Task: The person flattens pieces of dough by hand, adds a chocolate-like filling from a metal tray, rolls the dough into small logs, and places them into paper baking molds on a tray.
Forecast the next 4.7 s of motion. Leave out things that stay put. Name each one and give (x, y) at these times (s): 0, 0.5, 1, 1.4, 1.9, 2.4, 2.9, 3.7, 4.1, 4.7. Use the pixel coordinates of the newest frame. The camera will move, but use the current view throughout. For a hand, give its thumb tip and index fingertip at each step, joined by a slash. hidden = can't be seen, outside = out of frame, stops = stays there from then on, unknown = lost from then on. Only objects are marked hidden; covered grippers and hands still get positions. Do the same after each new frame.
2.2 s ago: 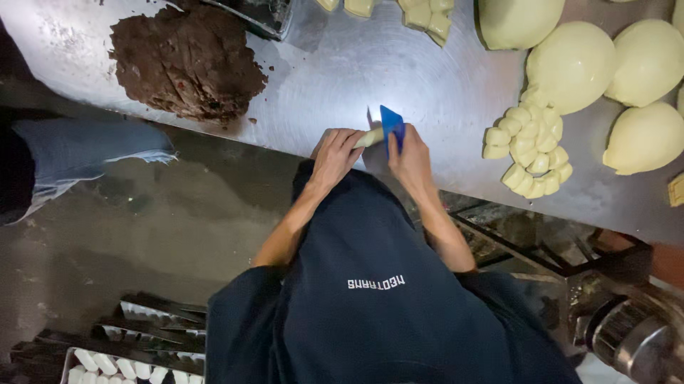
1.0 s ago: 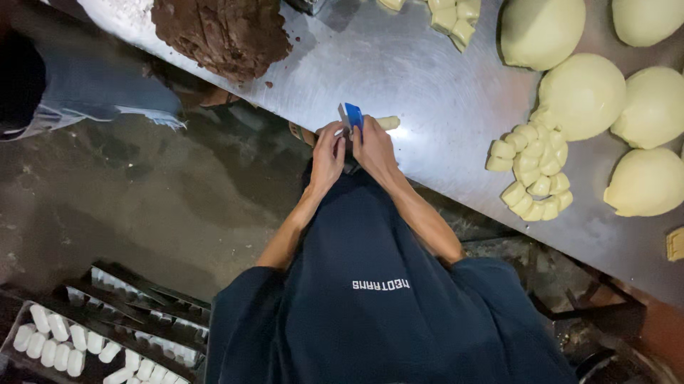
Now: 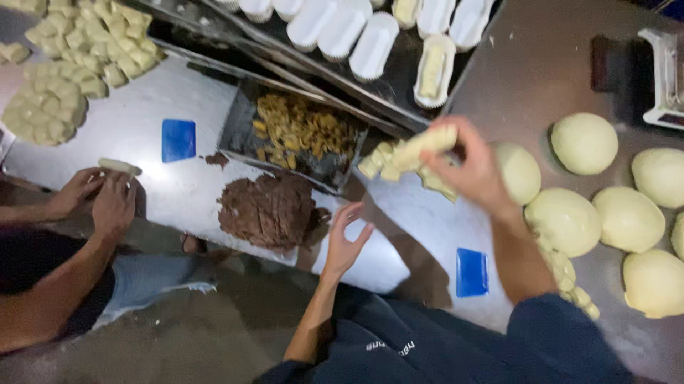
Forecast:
blue plastic dough scraper: (471, 272) (471, 272) (471, 272) (471, 272) (471, 272) (478, 263) (475, 241) stops
rolled dough log: (425, 144) (350, 37) (357, 63) (378, 59) stops
small dough piece: (370, 166) (370, 166) (370, 166) (370, 166) (370, 166) (364, 165) (372, 164) (441, 203) (435, 204) (404, 210)
left hand: (373, 226)/(362, 205) (312, 204)/(311, 194) (311, 197)/(313, 190) (317, 195)/(318, 186) (367, 91)/(358, 70) (370, 169)/(357, 164) (353, 232)/(349, 223) (438, 207)/(434, 195) (435, 207)/(432, 200) (388, 184)/(390, 195)
right hand: (426, 158)/(434, 131) (362, 46)/(365, 24) (374, 97)/(369, 92) (399, 108)/(409, 108) (463, 156)/(460, 155) (464, 275)/(471, 263) (378, 179)/(366, 162) (455, 194)/(443, 192) (459, 181)/(437, 199) (431, 183)/(415, 206)

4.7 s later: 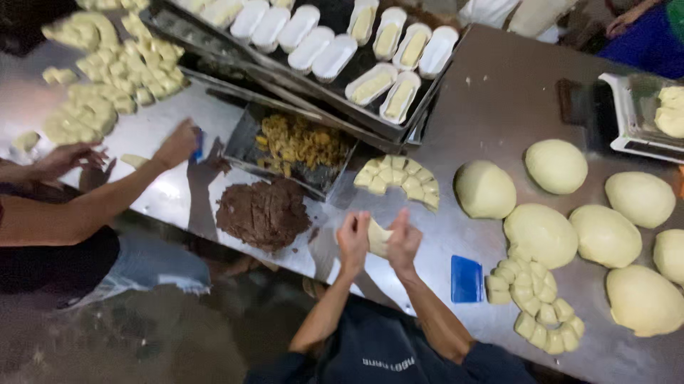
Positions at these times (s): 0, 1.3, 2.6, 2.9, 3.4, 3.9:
small dough piece: (378, 238) hidden (351, 229) (351, 229) (351, 229) (350, 236)
small lump of chocolate filling: hidden hidden hidden hidden (307, 228) (354, 231)
left hand: (366, 214)/(367, 225) (348, 261)/(349, 241) (350, 290)/(352, 273) (347, 283)/(343, 274) (347, 273)/(348, 260) (350, 252)/(349, 234)
right hand: (403, 214)/(390, 236) (355, 264)/(357, 246) (331, 265)/(328, 251) (296, 244)/(290, 230) (313, 231)/(309, 227) (356, 237)/(352, 230)

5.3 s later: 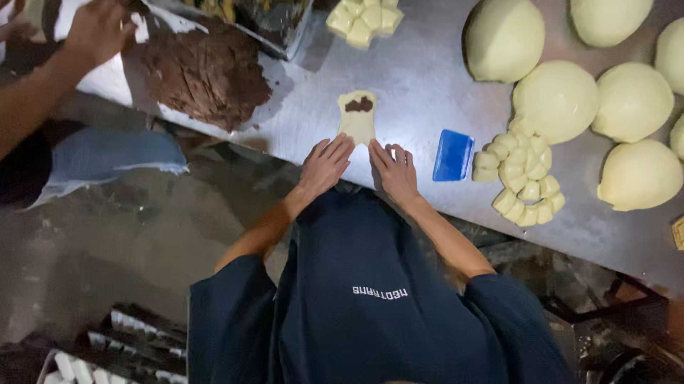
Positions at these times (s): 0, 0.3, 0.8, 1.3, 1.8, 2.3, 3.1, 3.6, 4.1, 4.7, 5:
small dough piece: (357, 118) (357, 119) (351, 113) (352, 117) (352, 117) (352, 117) (352, 117) (350, 126) (344, 127) stops
yellow fruit slice: hidden hidden hidden hidden outside (337, 86) (373, 103) (354, 108) (351, 102) (348, 97) hidden
left hand: (347, 161)/(351, 144) (349, 171)/(350, 149) (329, 152)/(331, 140) (326, 144)/(326, 131) (330, 141)/(330, 128) (329, 95)/(329, 84) (292, 57)/(290, 40) (347, 117)/(347, 109) (344, 112)/(342, 96) (344, 102)/(342, 93) (341, 104)/(341, 100)
right hand: (382, 167)/(373, 146) (380, 169)/(370, 143) (359, 122)/(350, 106) outside outside (352, 89)/(352, 80) (367, 114)/(367, 99) (361, 116)/(358, 105) (356, 115)/(352, 100) (346, 105)/(348, 92) (351, 109)/(349, 102)

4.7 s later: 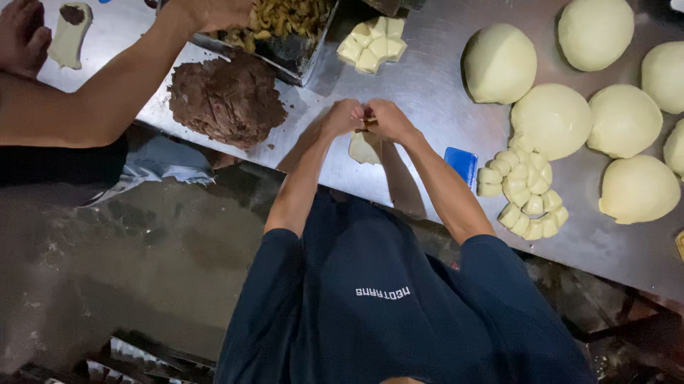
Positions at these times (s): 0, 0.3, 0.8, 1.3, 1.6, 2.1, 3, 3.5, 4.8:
small dough piece: (366, 142) (365, 143) (372, 131) (373, 137) (371, 137) (371, 149) (368, 153) (369, 155) (383, 161)
left hand: (362, 126)/(360, 117) (360, 127)/(361, 123) (363, 156)/(367, 141) (366, 154)/(372, 144) (368, 155)/(372, 144) (364, 163)/(370, 154) (363, 173)/(368, 160) (364, 176)/(369, 166) (389, 171)/(390, 146)
right hand: (366, 127)/(368, 116) (371, 131)/(369, 124) (377, 158)/(372, 142) (378, 151)/(376, 143) (379, 154)/(377, 145) (376, 161)/(375, 154) (377, 166)/(376, 160) (374, 169)/(375, 162) (451, 169)/(484, 164)

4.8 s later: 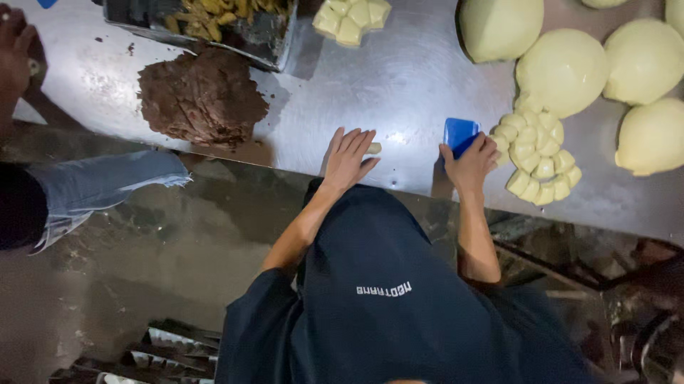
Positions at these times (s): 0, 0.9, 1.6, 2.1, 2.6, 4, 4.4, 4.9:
blue plastic dough scraper: (461, 137) (370, 152) (349, 153) (430, 150) (418, 143) (430, 103) (452, 94) (408, 132)
small dough piece: (366, 148) (357, 162) (369, 155) (366, 153) (353, 64) outside stops
small dough piece: hidden hidden hidden hidden hidden outside (306, 74) (305, 119)
left hand: (375, 156)/(373, 130) (353, 172)/(353, 148) (342, 172)/(339, 160) (363, 163)/(365, 139) (347, 106)/(321, 61) outside (308, 84)/(303, 69) (300, 137)/(292, 117)
right hand: (444, 142)/(481, 131) (373, 147)/(381, 140) (352, 153)/(358, 148) (445, 141)/(471, 120) (351, 70)/(353, 44) (416, 139)/(418, 122) (436, 116)/(439, 99) (306, 132)/(306, 109)

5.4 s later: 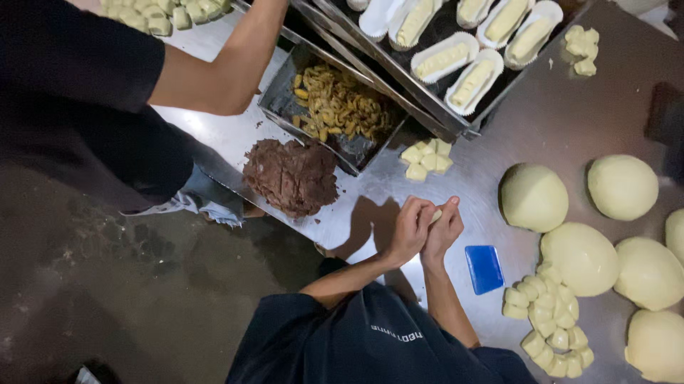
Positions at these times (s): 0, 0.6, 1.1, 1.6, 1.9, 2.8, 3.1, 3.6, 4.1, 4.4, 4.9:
small dough piece: (435, 215) (424, 213) (415, 219) (381, 199) (381, 206) (382, 202) (381, 203) (384, 209) stops
small lump of chocolate filling: hidden hidden hidden hidden hidden hidden hidden hidden (350, 165) (373, 195) (395, 203)
left hand: (431, 207)/(431, 208) (425, 206)/(415, 205) (401, 196)/(400, 203) (344, 224)/(351, 223) (374, 232)/(377, 212) (377, 248)/(376, 224) (374, 250)/(373, 226) (363, 228)/(366, 216) (357, 205)/(357, 197) (365, 202)/(365, 194) (335, 197)/(334, 190)
right hand: (454, 202)/(432, 213) (460, 185)/(435, 203) (452, 207)/(431, 217) (372, 233)/(380, 216) (382, 230)/(387, 210) (384, 247)/(386, 225) (382, 241)/(381, 226) (322, 168)/(312, 155) (358, 164)/(351, 156) (373, 201)/(371, 190) (394, 207)/(391, 197)

